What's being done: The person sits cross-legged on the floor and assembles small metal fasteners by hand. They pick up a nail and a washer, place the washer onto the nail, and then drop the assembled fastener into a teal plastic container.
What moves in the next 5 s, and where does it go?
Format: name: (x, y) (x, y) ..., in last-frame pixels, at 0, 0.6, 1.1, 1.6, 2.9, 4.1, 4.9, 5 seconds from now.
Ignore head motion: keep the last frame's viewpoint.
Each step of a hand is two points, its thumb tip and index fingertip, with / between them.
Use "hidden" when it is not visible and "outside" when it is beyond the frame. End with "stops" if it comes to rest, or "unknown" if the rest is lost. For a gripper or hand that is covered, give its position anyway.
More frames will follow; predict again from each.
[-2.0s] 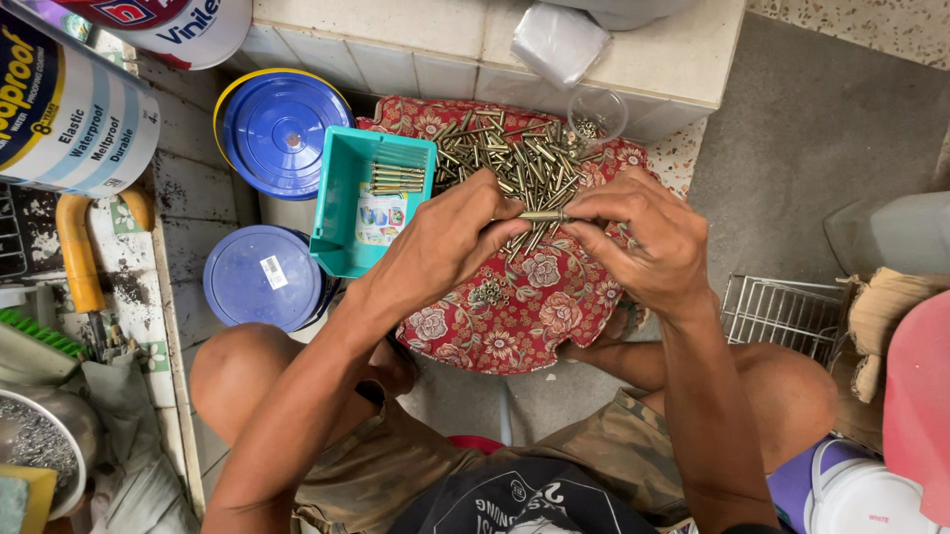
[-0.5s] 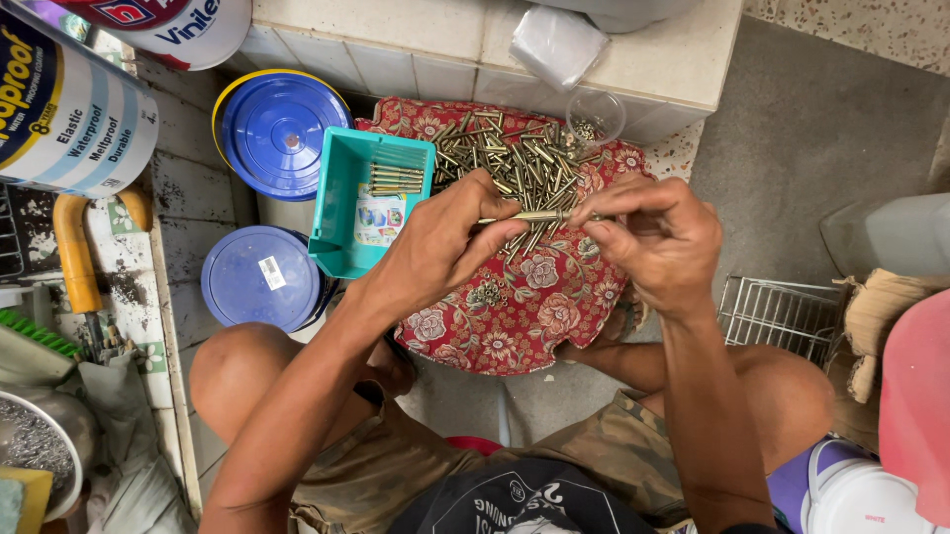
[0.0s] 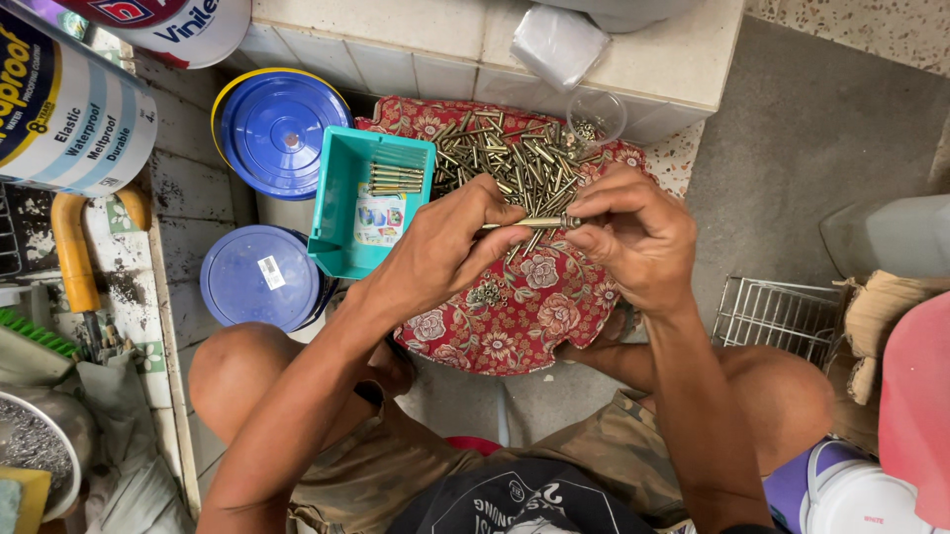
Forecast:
brass anchor bolt with sleeve: (531, 224) (539, 225) (537, 228) (538, 227) (548, 236) (552, 257) (527, 240) (517, 226)
small metal nut: (573, 223) (581, 225) (576, 228) (575, 225) (580, 235) (584, 255) hidden hidden
left hand: (521, 231)/(507, 222) (528, 234)/(514, 224) (526, 238)/(514, 226) (527, 236)/(515, 224) (543, 249)/(540, 230) (551, 270)/(527, 265) (534, 250)/(514, 248) (520, 233)/(509, 229)
right hand: (571, 229)/(577, 213) (582, 230)/(582, 215) (575, 233)/(576, 219) (572, 241)/(575, 202) (584, 238)/(578, 229) (592, 259)/(574, 241) (582, 263)/(592, 251) (559, 242)/(554, 228)

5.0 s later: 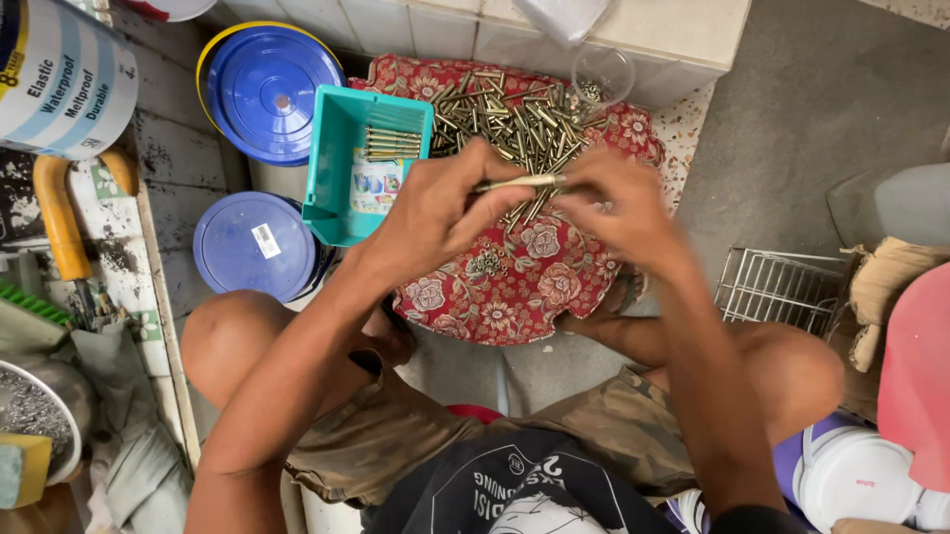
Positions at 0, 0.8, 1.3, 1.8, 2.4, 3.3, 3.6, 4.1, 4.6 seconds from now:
brass anchor bolt with sleeve: (520, 182) (510, 179) (532, 203) (547, 219) (554, 218) (556, 218) (554, 225) (554, 223) (555, 215)
small metal nut: hidden hidden (618, 205) (601, 212) (585, 220) (590, 218) (581, 225) (584, 223) (584, 217)
left hand: (523, 190)/(511, 185) (516, 189)/(506, 175) (537, 216)/(521, 208) (549, 229)/(532, 222) (546, 228)/(534, 221) (549, 230)/(526, 225) (550, 235)/(528, 233) (548, 233)/(526, 229) (547, 225)/(525, 218)
right hand: (563, 204)/(558, 189) (505, 256)/(504, 250) (615, 218)/(623, 195) (603, 221)/(606, 202) (583, 225)/(590, 208) (586, 246)/(606, 213) (592, 230)/(581, 217) (584, 237)/(588, 214) (588, 236)/(597, 197)

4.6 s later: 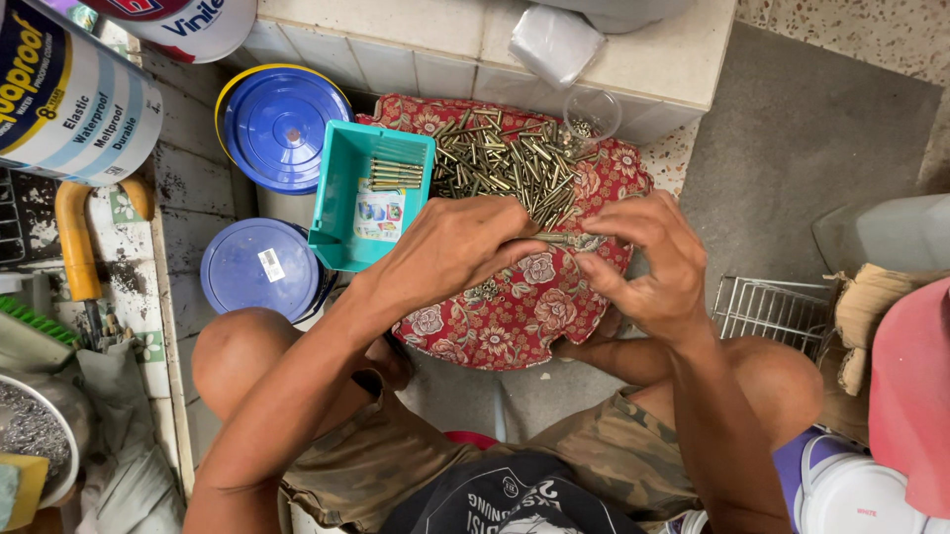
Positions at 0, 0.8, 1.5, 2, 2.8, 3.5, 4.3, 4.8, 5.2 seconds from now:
brass anchor bolt with sleeve: (548, 237) (548, 242) (548, 247) (546, 240) (430, 209) (389, 198) hidden hidden hidden
left hand: (541, 246)/(520, 239) (543, 253)/(517, 250) (543, 254)/(521, 252) (540, 250)/(517, 245) (405, 155)/(393, 166) (393, 202)/(397, 204) (412, 169)/(415, 151) (465, 205)/(467, 187) (486, 205)/(487, 201)
right hand: (579, 257)/(586, 221) (575, 257)/(582, 240) (572, 260)/(574, 241) (577, 257)/(582, 234) (581, 206)/(585, 204) (559, 228)/(559, 223) (508, 207)/(507, 192) (527, 186)/(531, 178) (523, 175)/(515, 171)

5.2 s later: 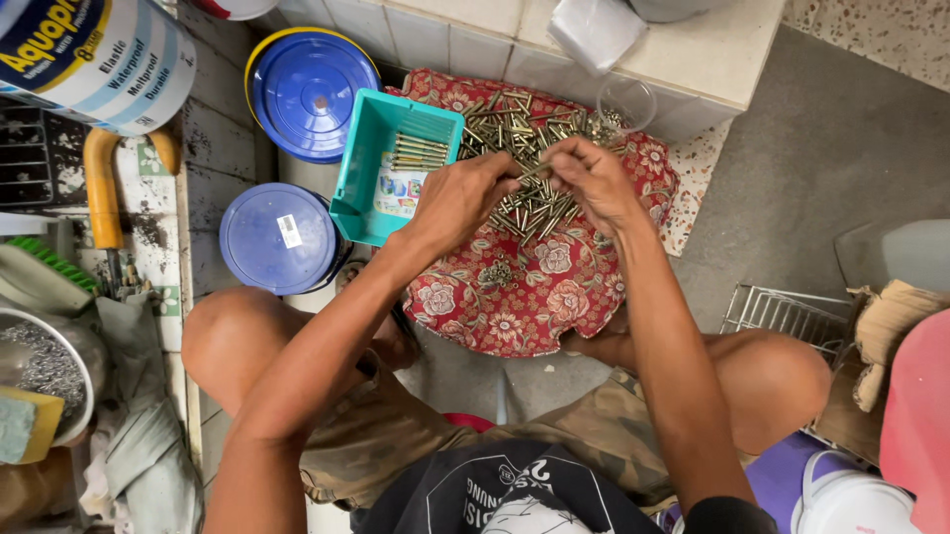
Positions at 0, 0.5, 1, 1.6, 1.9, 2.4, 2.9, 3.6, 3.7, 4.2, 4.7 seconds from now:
long brass bolt: (531, 172) hidden hidden (563, 165) (567, 174) (560, 158) (555, 157) (553, 155) (553, 155) (571, 180) (574, 187)
brass anchor sleeve: hidden hidden (568, 156) (627, 173) (639, 174) (646, 187) (640, 205) (635, 201) stops
left hand: (516, 183)/(518, 180) (502, 168)/(500, 162) (499, 157)/(498, 152) (533, 164)/(524, 161) (537, 172)/(521, 173) (528, 157)/(515, 156) (526, 155)/(512, 151) (522, 152)/(504, 155) (523, 153)/(509, 151) (539, 178)/(539, 168) (543, 186)/(543, 176)
right hand: (555, 157)/(547, 153) (516, 200)/(511, 181) (552, 171)/(562, 149) (615, 179)/(626, 159) (632, 180)/(642, 162) (629, 203)/(637, 167) (628, 210)/(640, 195) (634, 210)/(632, 196) (632, 211)/(636, 197) (633, 205)/(649, 191) (632, 207)/(656, 190)

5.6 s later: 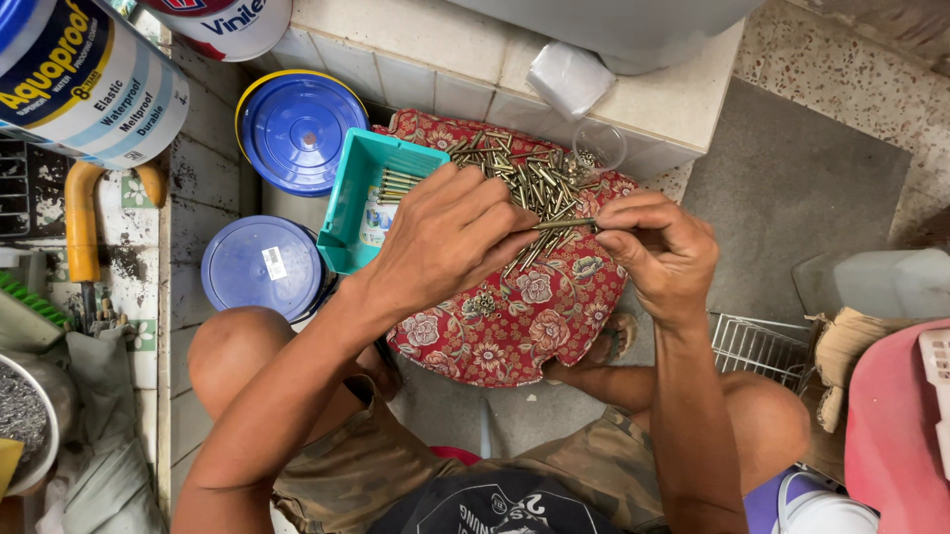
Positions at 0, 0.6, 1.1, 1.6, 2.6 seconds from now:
long brass bolt: (558, 224) (558, 232) (552, 231) (539, 225) (478, 185)
brass anchor sleeve: (600, 225) (602, 233) (584, 232) (543, 217) (453, 185)
left hand: (538, 230)/(528, 226) (546, 237)/(535, 225) (554, 239)/(549, 213) (547, 233)/(545, 212) (465, 191)/(473, 175)
right hand: (595, 230)/(608, 223) (588, 234)/(600, 224) (589, 243)/(595, 216) (569, 227)/(592, 194) (486, 217)/(490, 211)

